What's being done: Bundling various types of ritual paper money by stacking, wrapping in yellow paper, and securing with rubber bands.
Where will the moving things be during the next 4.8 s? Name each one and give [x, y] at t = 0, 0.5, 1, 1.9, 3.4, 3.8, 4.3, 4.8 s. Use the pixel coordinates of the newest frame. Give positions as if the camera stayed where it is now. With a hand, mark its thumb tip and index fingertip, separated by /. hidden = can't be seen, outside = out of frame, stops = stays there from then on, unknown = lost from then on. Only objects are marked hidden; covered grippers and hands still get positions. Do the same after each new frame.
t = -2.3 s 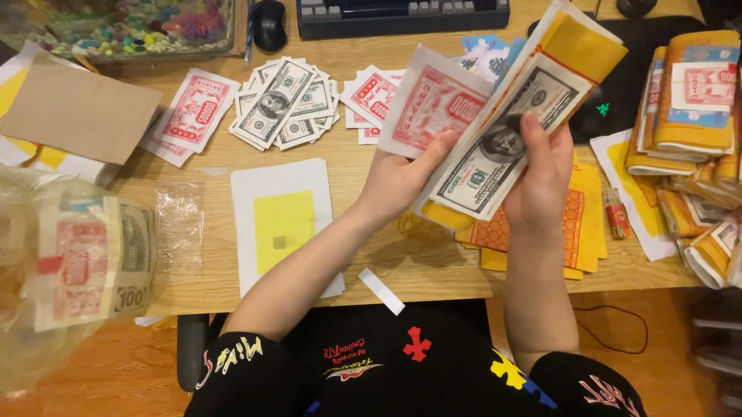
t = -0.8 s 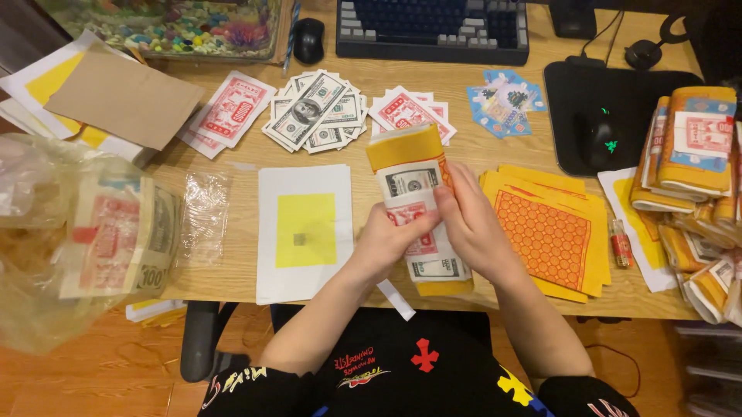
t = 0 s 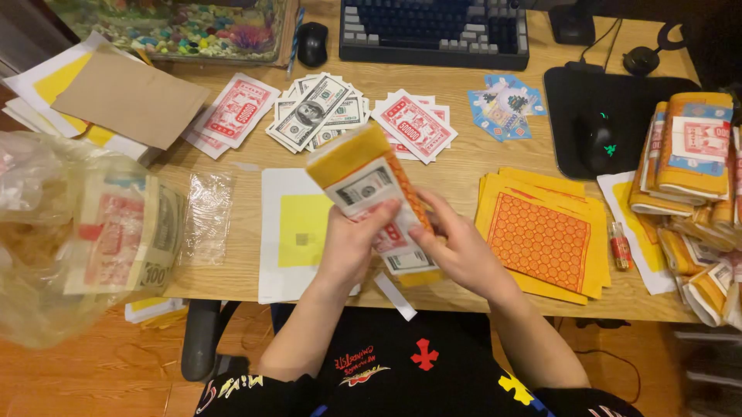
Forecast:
yellow paper bundle with dollar bill and red note: [378, 208] [370, 193] [340, 189] [366, 198] [438, 181] [431, 166] [421, 161] [505, 166]
yellow rubber band: hidden hidden hidden [417, 205] hidden hidden [456, 199] [430, 171]
left hand: [405, 201]/[396, 191] [376, 190]/[368, 186] [342, 181]/[337, 177] [374, 198]/[366, 193] [445, 203]/[435, 188] [463, 200]/[446, 186] [457, 197]/[466, 206] [407, 152]/[411, 167]
right hand: [410, 228]/[406, 197] [422, 223]/[413, 224] [410, 227]/[408, 214] [419, 208]/[419, 203] [442, 199]/[458, 152] [450, 182]/[486, 131] [442, 172]/[451, 169] [483, 181]/[502, 163]

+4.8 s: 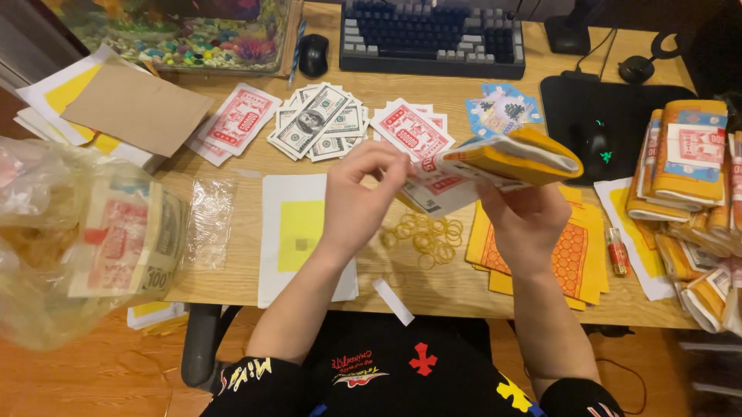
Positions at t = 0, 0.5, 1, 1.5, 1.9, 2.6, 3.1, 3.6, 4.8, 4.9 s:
yellow paper bundle with dollar bill and red note: [499, 168] [453, 185] [427, 182] [459, 186] [463, 188] [457, 193] [460, 208] [480, 173] [424, 181] [418, 177]
yellow rubber band: [424, 173] [432, 188] [439, 204] hidden hidden [449, 187] [453, 204] [470, 168] [429, 191] [426, 190]
left hand: [401, 154]/[405, 169] [438, 176]/[440, 167] [416, 142]/[424, 145] [456, 175]/[450, 157] [435, 167]/[425, 134] [438, 187]/[435, 177] [409, 195]/[396, 192] [428, 202]/[434, 191] [419, 162]/[420, 156] [413, 157]/[417, 158]
right hand: [478, 183]/[495, 165] [452, 206]/[466, 177] [457, 216]/[450, 213] [447, 195]/[458, 181] [466, 166]/[466, 161] [455, 172]/[460, 176] [453, 190]/[458, 187] [486, 161]/[489, 151] [444, 180]/[443, 198] [440, 185]/[441, 207]

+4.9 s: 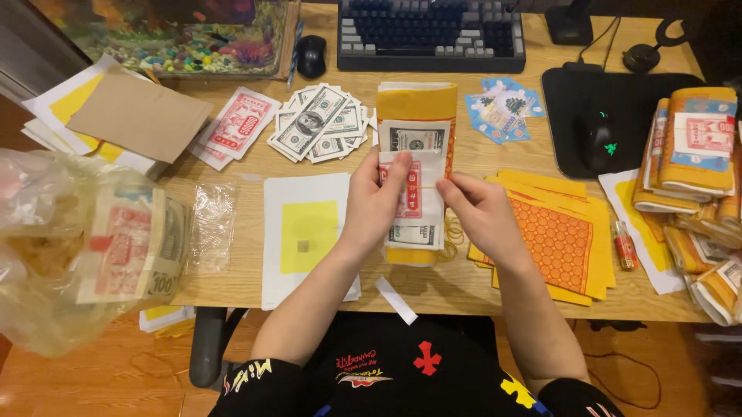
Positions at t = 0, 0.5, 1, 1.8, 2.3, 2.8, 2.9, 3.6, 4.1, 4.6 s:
yellow paper bundle with dollar bill and red note: [415, 175] [450, 213] [402, 193] [458, 181] outside outside outside hidden hidden hidden
yellow rubber band: [424, 188] [443, 215] [413, 206] [468, 194] outside hidden hidden hidden hidden hidden
yellow wrapping paper with red pattern: [545, 247] [545, 247] [545, 247] [545, 247] [545, 247] [545, 247] [545, 247] [545, 247] [545, 247] [540, 227]
left hand: [409, 155]/[414, 156] [461, 225]/[457, 211] [419, 196]/[416, 188] [406, 209]/[401, 167] [363, 190]/[376, 173] [363, 190]/[384, 183] [365, 192]/[383, 184] [287, 213]/[288, 214] [300, 231]/[264, 199] [303, 235]/[278, 206]
right hand: [439, 182]/[440, 205] [470, 158]/[464, 173] [431, 236]/[432, 198] [511, 222]/[522, 239] outside outside outside [545, 280]/[532, 234] [542, 281]/[527, 232] [565, 267]/[542, 228]

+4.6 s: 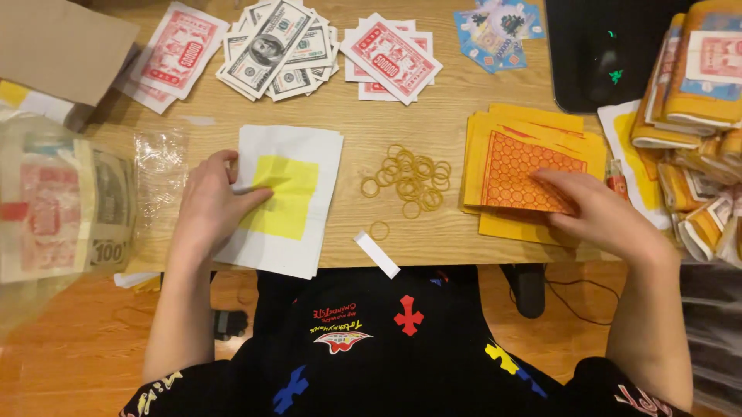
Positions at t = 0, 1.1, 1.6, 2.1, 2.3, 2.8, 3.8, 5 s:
white joss paper stack with yellow square: [282, 199] [275, 196] [256, 187] [454, 234] [462, 172] [426, 200] [448, 163] [460, 186]
yellow wrapping paper with red pattern: [533, 175] [538, 174] [548, 130] [542, 121] [514, 118] [482, 116] [489, 92] [494, 91]
left hand: [270, 193]/[237, 160] [256, 194]/[237, 188] [222, 165]/[222, 148] [428, 156]/[425, 143] [423, 122]/[421, 110] [411, 172]/[413, 151] [408, 87]/[401, 95] [439, 137]/[437, 107]
right hand: [557, 217]/[535, 175] [547, 209]/[545, 159] [573, 167]/[563, 124] [570, 137]/[612, 104] [558, 129]/[567, 101] [548, 117]/[551, 80] [544, 147]/[530, 111] [536, 132]/[544, 118]

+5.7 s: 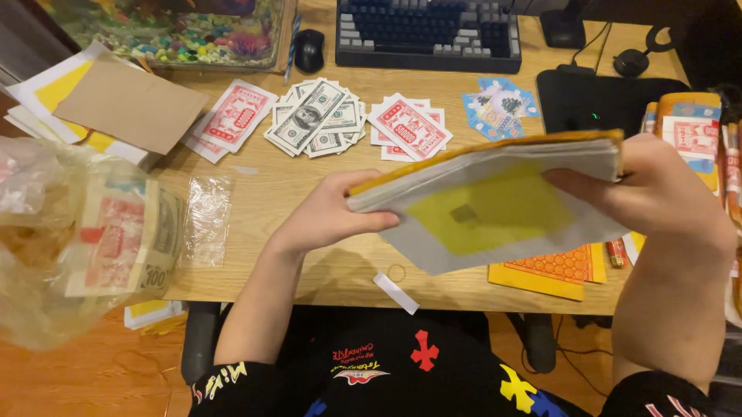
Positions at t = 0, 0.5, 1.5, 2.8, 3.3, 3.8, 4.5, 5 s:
white joss paper stack with yellow square: [487, 206] [480, 192] [425, 289] hidden hidden hidden hidden hidden
yellow wrapping paper with red pattern: [487, 146] [491, 129] [475, 244] [416, 181] [366, 188] [364, 196] [364, 198] [379, 202]
blue ritual banknote: [500, 108] [500, 108] [500, 108] [500, 108] [500, 108] [471, 82] [484, 67] [374, 173]
left hand: [400, 220]/[407, 185] [404, 198]/[415, 166] [383, 245]/[413, 240] [411, 179]/[417, 173] [359, 181]/[367, 176] [360, 186]/[368, 183] [359, 187]/[368, 181] [374, 189]/[385, 192]
right hand: [555, 179]/[550, 172] [543, 185]/[540, 150] [568, 210]/[521, 226] [425, 163]/[427, 127] [501, 98]/[509, 112] [478, 108]/[512, 90] [517, 86]/[515, 91] [406, 172]/[398, 179]

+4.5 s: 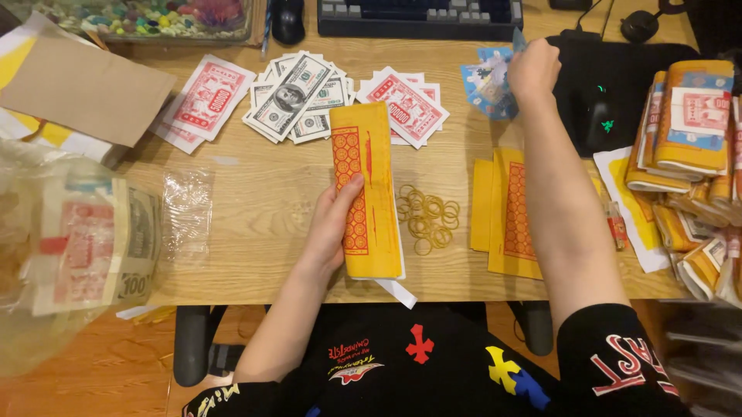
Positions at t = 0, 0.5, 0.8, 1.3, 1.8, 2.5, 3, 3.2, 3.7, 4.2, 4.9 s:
yellow wrapping paper with red pattern: [366, 191] [383, 195] [383, 186] [391, 199] [391, 206] [373, 195] [374, 197] [376, 194] [386, 180] [413, 196] [402, 190]
blue ritual banknote: [516, 49] [373, 198] [392, 227] [411, 228] [406, 206] [383, 179] [384, 188] [389, 186] [413, 187] [454, 185] [404, 196]
blue ritual banknote: hidden [498, 85] [498, 85] [498, 85] [498, 85] [498, 85] [520, 81] [546, 82] [458, 238] [451, 214] [407, 181]
left hand: [361, 180]/[369, 172] [377, 182]/[388, 184] [377, 178]/[391, 178] [388, 188]/[407, 193] [393, 192]/[401, 193] [367, 183]/[375, 179] [369, 185]/[378, 182] [372, 183]/[379, 179] [389, 169]/[391, 169] [420, 197]/[426, 195] [395, 180]/[398, 159]
right hand: [526, 56]/[524, 62] [417, 170]/[408, 178] [410, 235]/[401, 232] [418, 248]/[412, 248] [417, 214]/[403, 216] [507, 110]/[492, 76] [541, 72]/[532, 60] [545, 91]/[536, 74] [470, 224]/[447, 194] [454, 191]/[443, 180] [406, 161]/[422, 122]

